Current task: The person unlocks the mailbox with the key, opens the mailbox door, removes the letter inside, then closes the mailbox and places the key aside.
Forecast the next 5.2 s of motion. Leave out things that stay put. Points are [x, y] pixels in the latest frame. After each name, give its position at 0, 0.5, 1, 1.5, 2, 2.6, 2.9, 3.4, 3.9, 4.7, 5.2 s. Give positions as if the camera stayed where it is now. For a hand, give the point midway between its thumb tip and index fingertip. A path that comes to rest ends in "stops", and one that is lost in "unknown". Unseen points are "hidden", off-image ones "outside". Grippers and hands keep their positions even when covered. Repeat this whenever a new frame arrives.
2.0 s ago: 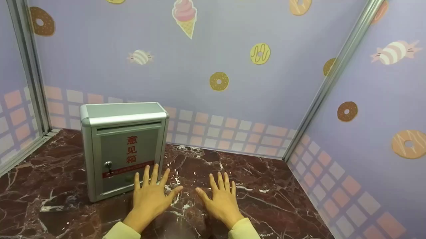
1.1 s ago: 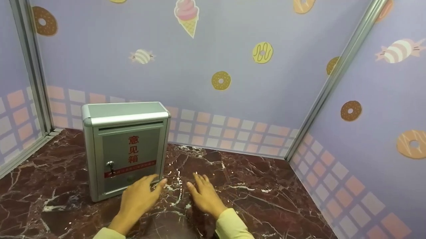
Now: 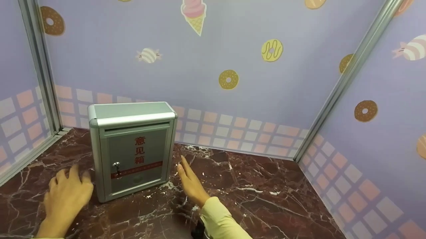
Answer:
silver metal mailbox: [134, 152] [134, 152] [134, 152] [136, 153] [150, 154] [167, 157] [176, 158] [187, 160] [193, 162] [202, 164] [202, 164]
small mailbox keys: [117, 167] [117, 167] [117, 167] [119, 167] [132, 168] [148, 170] [155, 170] [166, 172] [172, 175] [181, 176] [181, 176]
left hand: [80, 165] [89, 148] [89, 148] [90, 148] [105, 148] [125, 148] [135, 149] [146, 150] [154, 151] [162, 153] [163, 153]
right hand: [178, 157] [170, 150] [171, 150] [174, 151] [186, 155] [202, 160] [210, 165] [220, 169] [227, 173] [234, 176] [234, 176]

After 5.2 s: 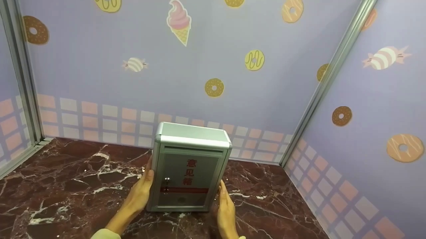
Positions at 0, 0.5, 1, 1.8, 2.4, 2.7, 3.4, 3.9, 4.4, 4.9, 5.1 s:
right hand: [220, 181] [222, 181] [206, 180] [160, 182] [161, 181] [162, 182] [163, 182] [164, 182] [163, 183] [164, 186] [164, 187]

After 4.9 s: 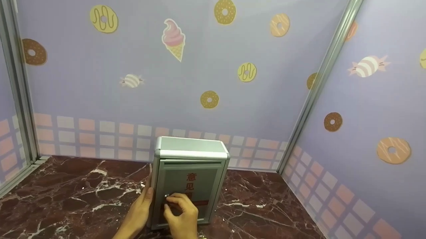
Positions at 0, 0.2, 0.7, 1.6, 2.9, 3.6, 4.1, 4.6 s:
small mailbox keys: [166, 197] [166, 199] [168, 203] [170, 207] [173, 211] [175, 213] [177, 215] [178, 217]
right hand: [164, 200] [164, 200] [166, 205] [169, 209] [172, 214] [175, 216] [177, 217] [179, 219]

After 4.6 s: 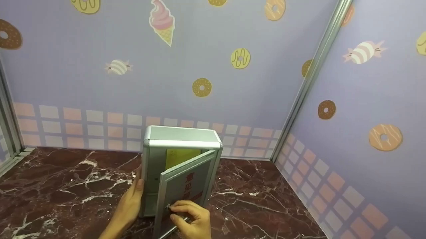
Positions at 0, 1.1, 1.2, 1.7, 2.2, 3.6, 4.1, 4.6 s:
small mailbox keys: [170, 208] [175, 212] [176, 212] [178, 214] [180, 215] [187, 219] [190, 221] [195, 223]
right hand: [170, 210] [177, 213] [177, 214] [180, 215] [182, 216] [189, 219] [192, 221] [197, 221]

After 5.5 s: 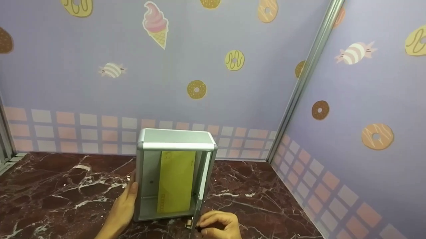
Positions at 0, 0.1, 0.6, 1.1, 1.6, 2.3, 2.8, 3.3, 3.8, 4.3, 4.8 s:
small mailbox keys: [198, 226] [198, 227] [202, 228] [208, 228] hidden hidden hidden hidden hidden hidden hidden
left hand: [132, 173] [132, 173] [132, 173] [132, 173] [131, 173] [131, 173] [131, 174] [131, 174] [131, 174] [132, 174] [127, 182]
right hand: [199, 224] [200, 224] [204, 225] [208, 225] [212, 223] [217, 222] [223, 221] [230, 218] [235, 216] [237, 214] [237, 213]

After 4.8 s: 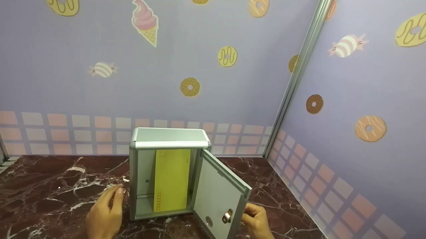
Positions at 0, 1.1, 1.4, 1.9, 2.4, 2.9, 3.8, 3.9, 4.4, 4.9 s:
yellow envelope: [172, 180] [172, 180] [172, 180] [172, 180] [173, 181] [177, 181] [175, 182] [174, 182] [173, 185] [174, 190]
left hand: [121, 182] [166, 190] [166, 189] [164, 185] [164, 186] [165, 186] [161, 188] [160, 189] [158, 192] [157, 193]

